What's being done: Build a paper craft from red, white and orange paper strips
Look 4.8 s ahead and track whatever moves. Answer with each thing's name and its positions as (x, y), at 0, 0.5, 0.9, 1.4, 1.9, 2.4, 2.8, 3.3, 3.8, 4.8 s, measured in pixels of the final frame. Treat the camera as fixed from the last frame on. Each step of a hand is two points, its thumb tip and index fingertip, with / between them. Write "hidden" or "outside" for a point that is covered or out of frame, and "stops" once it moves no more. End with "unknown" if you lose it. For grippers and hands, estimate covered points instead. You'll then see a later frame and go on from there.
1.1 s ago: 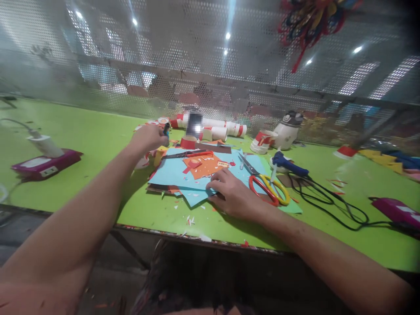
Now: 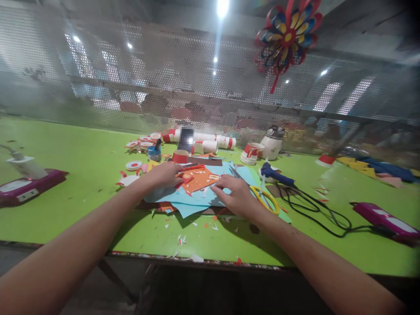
orange paper sheet: (198, 179) (200, 178) (201, 170) (194, 150) (233, 148) (217, 163) (212, 162) (205, 158) (206, 162) (222, 148)
left hand: (183, 179)/(187, 173) (184, 175)/(187, 172) (186, 162)/(187, 158) (180, 143)/(177, 135) (211, 168)/(209, 152) (211, 153)/(216, 157) (201, 154)/(210, 156) (195, 152)/(204, 151) (200, 152)/(209, 156) (215, 162)/(217, 162)
right hand: (213, 187)/(214, 194) (221, 178)/(222, 185) (226, 174)/(226, 181) (221, 173)/(220, 182) (237, 162)/(237, 167) (231, 169)/(235, 176) (234, 167)/(229, 158) (230, 176)/(229, 162) (225, 182)/(223, 178) (237, 164)/(235, 164)

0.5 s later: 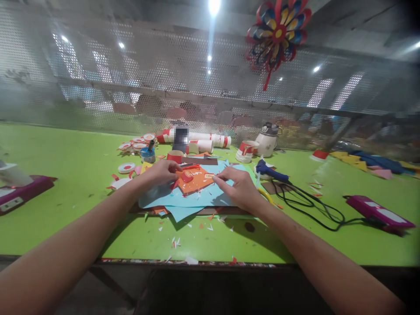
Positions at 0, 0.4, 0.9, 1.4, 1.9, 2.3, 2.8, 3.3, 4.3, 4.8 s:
orange paper sheet: (194, 179) (193, 171) (184, 151) (223, 148) (208, 164) (203, 162) (196, 159) (196, 162) (211, 148) (208, 230)
left hand: (178, 177)/(182, 173) (180, 163)/(181, 159) (171, 144)/(167, 136) (203, 168)/(201, 153) (203, 153)/(209, 157) (194, 154)/(203, 156) (187, 153)/(196, 152) (192, 153)/(202, 156) (207, 163)/(208, 162) (184, 252)/(199, 245)
right hand: (215, 178)/(216, 185) (220, 173)/(220, 181) (215, 173)/(214, 182) (229, 162)/(230, 167) (223, 169)/(228, 175) (226, 166)/(222, 157) (223, 176)/(222, 162) (218, 182)/(215, 178) (228, 164)/(227, 164) (236, 253)/(224, 252)

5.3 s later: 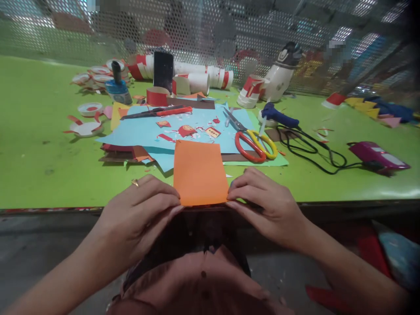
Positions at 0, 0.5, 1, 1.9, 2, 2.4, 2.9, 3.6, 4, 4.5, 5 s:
orange paper sheet: (200, 174) (201, 172) (199, 171) (194, 168) (195, 169) stops
left hand: (175, 210)/(183, 210) (181, 194)/(173, 205) (182, 193)/(172, 203) (169, 195)/(172, 205) (169, 196)/(174, 204) (173, 193)/(174, 204) (172, 192)/(173, 203) (180, 190)/(176, 200) (181, 191)/(176, 199) (182, 190)/(177, 198) (182, 194)/(175, 199)
right hand: (233, 201)/(228, 204) (230, 194)/(233, 200) (230, 189)/(234, 196) (216, 204)/(209, 192) (215, 207)/(209, 197) (215, 192)/(218, 201) (214, 190)/(217, 198) (215, 189)/(214, 194) (224, 188)/(215, 186) (225, 189)/(214, 181) (226, 188)/(216, 184)

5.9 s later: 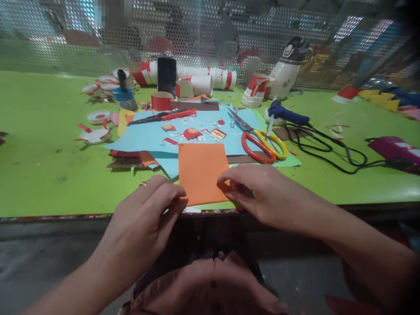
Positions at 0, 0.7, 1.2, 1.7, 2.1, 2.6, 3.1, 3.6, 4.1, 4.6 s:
orange paper sheet: (203, 173) (204, 173) (204, 172) (205, 174) (205, 173) (205, 175) (216, 163) (223, 136) (270, 71) (232, 71)
left hand: (179, 204)/(181, 206) (176, 233)/(195, 215) (178, 229)/(198, 211) (179, 231)/(197, 210) (175, 241)/(196, 216) (178, 203)/(177, 186) (184, 190)/(179, 153) (183, 164)/(155, 81) (211, 75)/(215, 96) (206, 87)/(203, 91)
right hand: (232, 189)/(230, 195) (233, 197)/(214, 199) (232, 211)/(209, 202) (261, 206)/(231, 199) (268, 206)/(237, 198) (261, 210)/(238, 196) (261, 208)/(236, 194) (263, 165)/(254, 152) (264, 87)/(251, 97) (271, 85)/(254, 117)

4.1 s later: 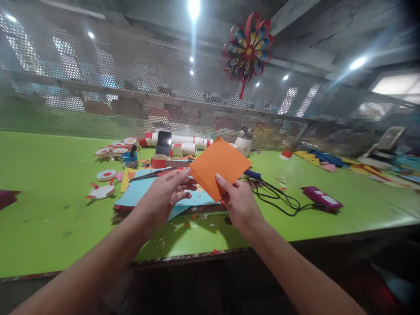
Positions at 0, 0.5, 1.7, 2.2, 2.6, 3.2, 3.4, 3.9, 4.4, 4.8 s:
orange paper sheet: (220, 166) (205, 161) (185, 156) (179, 152) (170, 146) (175, 151) (178, 147) (179, 149) (179, 149) (183, 146)
scissors with red and yellow handles: (227, 191) (227, 191) (224, 189) (236, 186) (224, 192) (204, 191) (204, 191) (204, 192) (208, 196) (208, 197)
left hand: (193, 171)/(196, 176) (191, 168)/(190, 170) (173, 165)/(171, 164) (167, 161)/(166, 159) (159, 153)/(157, 152) (166, 156)/(163, 155) (166, 155)/(162, 155) (166, 156)/(162, 156) stops
right hand: (217, 175)/(214, 175) (223, 169)/(219, 182) (237, 200)/(229, 183) (237, 198)/(232, 184) (227, 202)/(220, 194) (201, 201)/(203, 196) (201, 200)/(203, 195) (199, 203)/(203, 197) (205, 203)/(205, 199) (202, 203)/(205, 203)

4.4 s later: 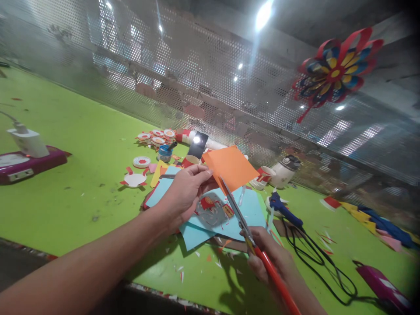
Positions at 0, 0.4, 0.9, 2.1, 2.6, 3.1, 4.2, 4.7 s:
orange paper sheet: (230, 168) (236, 166) (241, 173) (245, 187) (243, 192) (265, 228) hidden hidden
scissors with red and yellow handles: (248, 237) (248, 238) (246, 237) (246, 238) (245, 234) (249, 232) (274, 196) (267, 195)
narrow orange paper strip: hidden hidden hidden hidden hidden (221, 200) (247, 185) (247, 180)
left hand: (214, 173)/(213, 173) (215, 174)/(213, 175) (222, 181)/(219, 182) (229, 189)/(223, 193) (234, 193)/(227, 199) (225, 195)/(219, 195) (233, 188)/(237, 180) (255, 195)/(250, 198)
right hand: (249, 252)/(241, 237) (245, 249)/(240, 242) (245, 247)/(238, 240) (241, 246)/(235, 246) (240, 237)/(232, 239) (251, 228)/(243, 241) (253, 203)/(256, 185) (248, 203)/(255, 186)

